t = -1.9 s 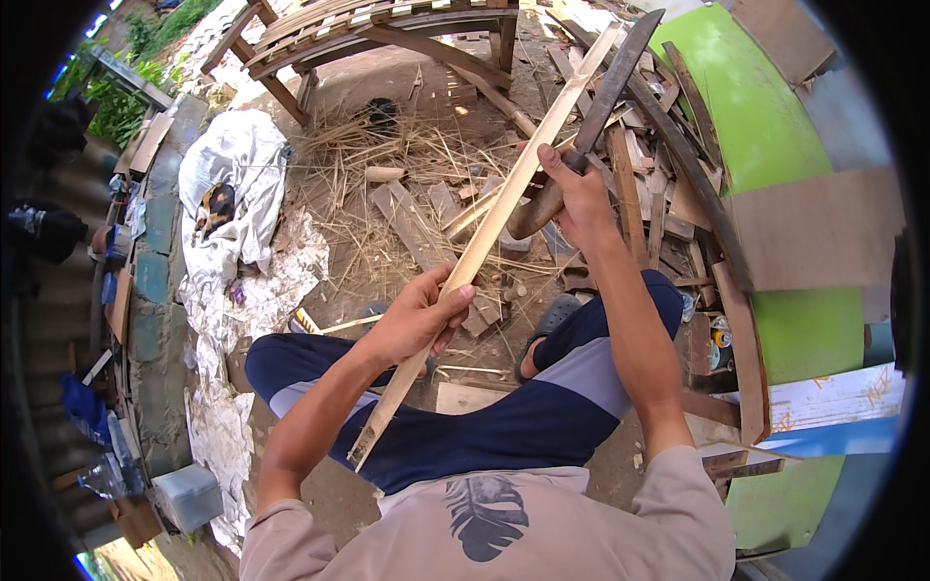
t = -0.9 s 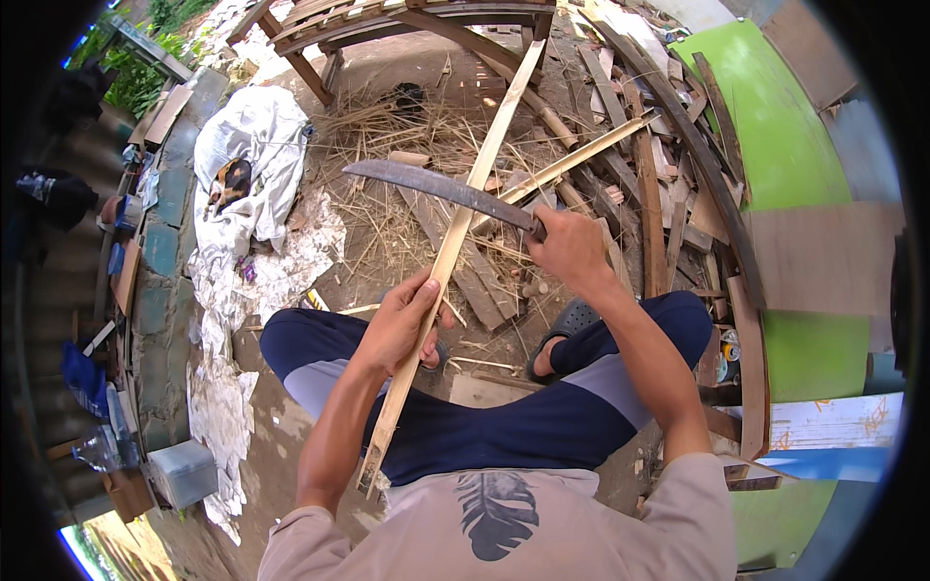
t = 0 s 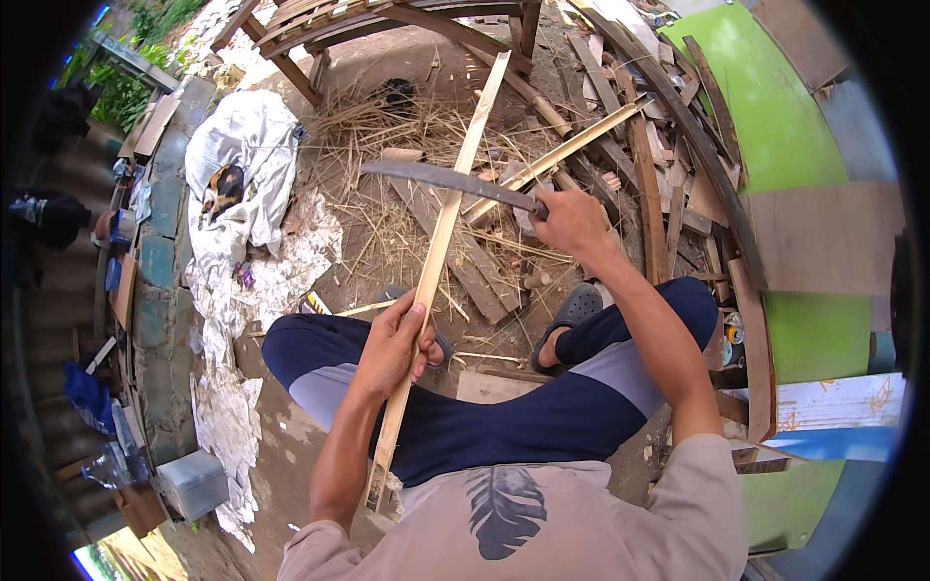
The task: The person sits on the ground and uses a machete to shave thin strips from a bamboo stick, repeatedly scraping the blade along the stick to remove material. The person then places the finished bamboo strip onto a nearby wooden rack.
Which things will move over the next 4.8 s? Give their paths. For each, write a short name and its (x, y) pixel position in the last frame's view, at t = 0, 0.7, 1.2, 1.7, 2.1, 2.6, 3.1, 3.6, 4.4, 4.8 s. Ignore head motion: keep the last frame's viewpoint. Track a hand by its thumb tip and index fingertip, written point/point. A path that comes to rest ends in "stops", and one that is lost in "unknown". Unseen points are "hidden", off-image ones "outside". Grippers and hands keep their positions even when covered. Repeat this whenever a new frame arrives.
machete: (462, 183) (490, 148) (518, 127) (609, 108) (622, 79) (517, 146) (343, 263) (335, 86) (452, 58) (452, 64)
long bamboo strip: (436, 259) (434, 272) (442, 280) (419, 227) (362, 153) (362, 191) (309, 313) (302, 131) outside (388, 3)
left hand: (422, 303)/(435, 292) (410, 339)/(431, 345) (404, 367)/(417, 354) (375, 301)/(369, 274) (349, 176)/(327, 180) (363, 201)/(343, 220) (274, 361)/(278, 393) (264, 167)/(257, 180) (353, 5)/(350, 5) (359, 8)/(359, 3)
right hand: (533, 220)/(541, 213) (553, 190)/(558, 183) (583, 165)/(588, 162) (608, 148)/(615, 164) (607, 129)/(616, 150) (545, 183)/(560, 186) (345, 262)/(377, 272) (318, 111)/(333, 124) (431, 70)/(442, 85) (433, 72)/(445, 86)

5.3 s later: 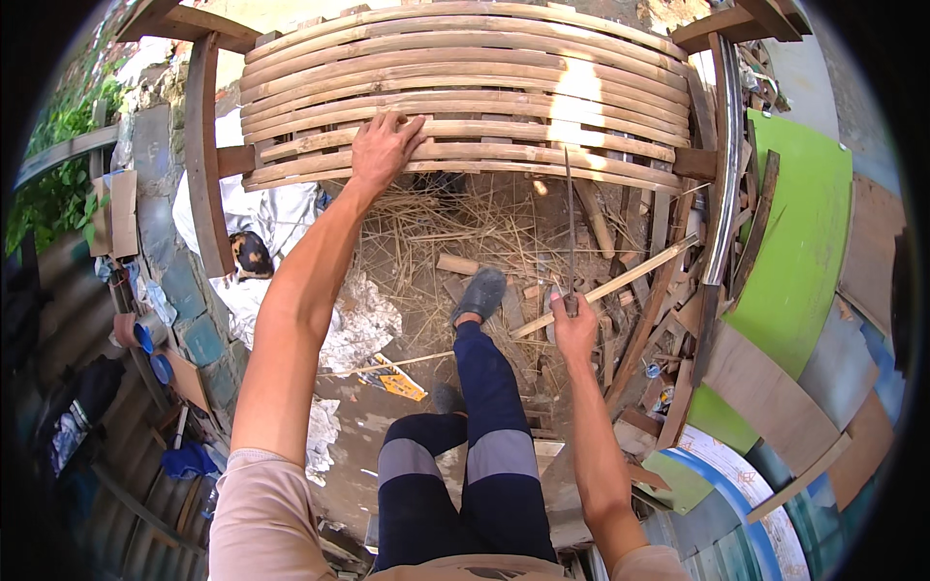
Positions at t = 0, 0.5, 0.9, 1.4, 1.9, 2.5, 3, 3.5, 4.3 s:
machete: (570, 232) (577, 154) (568, 100) (546, 105) (553, 95) (559, 92) (558, 90) (550, 96) (539, 100)
long bamboo strip: (465, 128) (470, 127) (470, 131) (473, 129) (485, 129) (468, 123) (457, 125) (461, 125) (445, 123)
left hand: (424, 136)/(423, 118) (471, 160)/(460, 102) (471, 158)/(466, 109) (468, 154)/(468, 119) (468, 138)/(471, 122) (461, 135)/(464, 120) (397, 107)/(374, 86) (310, 132)/(265, 144) (276, 151)/(251, 148)
right hand: (556, 296)/(563, 301) (566, 223)/(584, 219) (571, 168)/(590, 165) (570, 170)/(589, 163) (582, 159)/(595, 154) (599, 146)/(606, 143) (594, 148)/(605, 140) stops

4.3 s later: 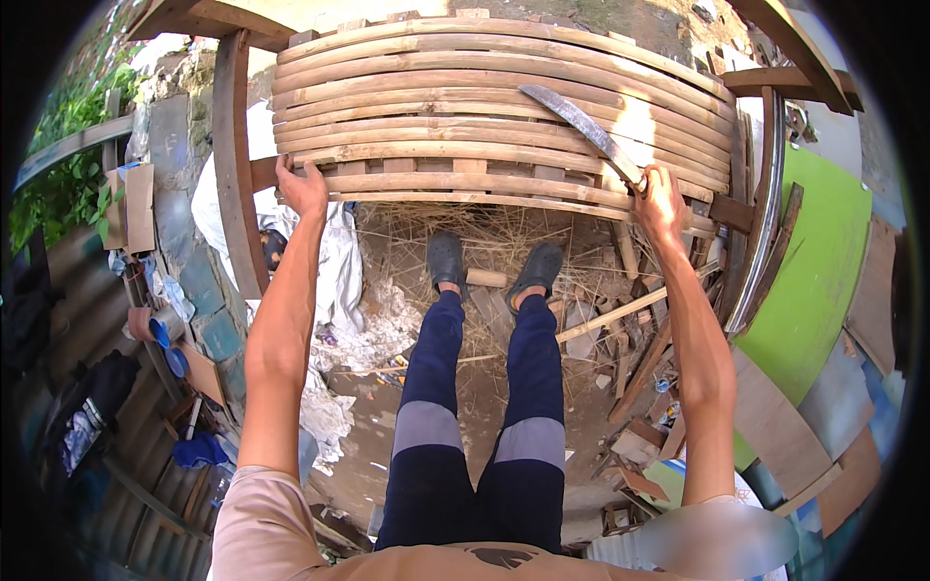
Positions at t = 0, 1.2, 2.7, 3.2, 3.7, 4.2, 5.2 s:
machete: (589, 131) (618, 110) (607, 119) (568, 144) (567, 144) (564, 149) (600, 139)
long bamboo strip: (494, 150) (503, 154) (513, 158) (515, 154) (515, 154) (515, 154) (528, 157)
left hand: (309, 161)/(282, 155) (494, 156)/(445, 109) (488, 164)/(441, 112) (495, 201)/(504, 170) (498, 200)/(506, 180) (497, 201)/(504, 179) (545, 159)/(534, 126)
right hand: (640, 184)/(648, 173) (629, 183)/(642, 174) (610, 187)/(633, 183) (587, 215)/(609, 200) (588, 212)/(608, 206) (585, 213)/(607, 205) (621, 208)/(633, 204)

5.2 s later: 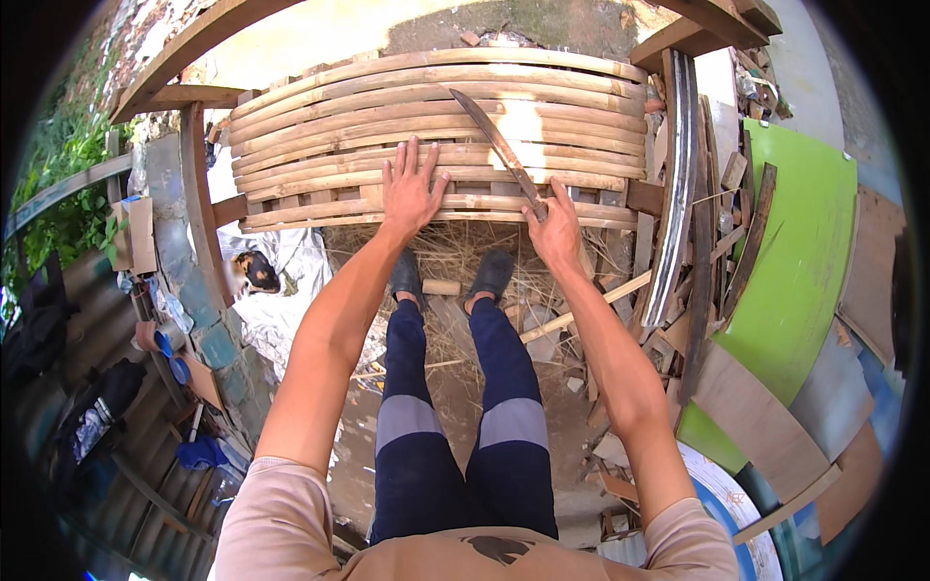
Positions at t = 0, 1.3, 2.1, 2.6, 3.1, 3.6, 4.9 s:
machete: (501, 147) (503, 151) (497, 154) (506, 153) (541, 289) (532, 434) (557, 427)
left hand: (446, 175)/(434, 145) (435, 147)/(431, 139) (424, 156)/(441, 144) (428, 177)/(431, 154) (452, 352)/(446, 336) (388, 394)/(387, 386) (500, 445)/(498, 439)
right hand: (528, 210)/(543, 204) (529, 212)/(545, 211) (530, 212)/(543, 208) (534, 216)/(548, 208) (522, 340)/(532, 343) (513, 438)/(507, 440) (546, 442)/(546, 447)

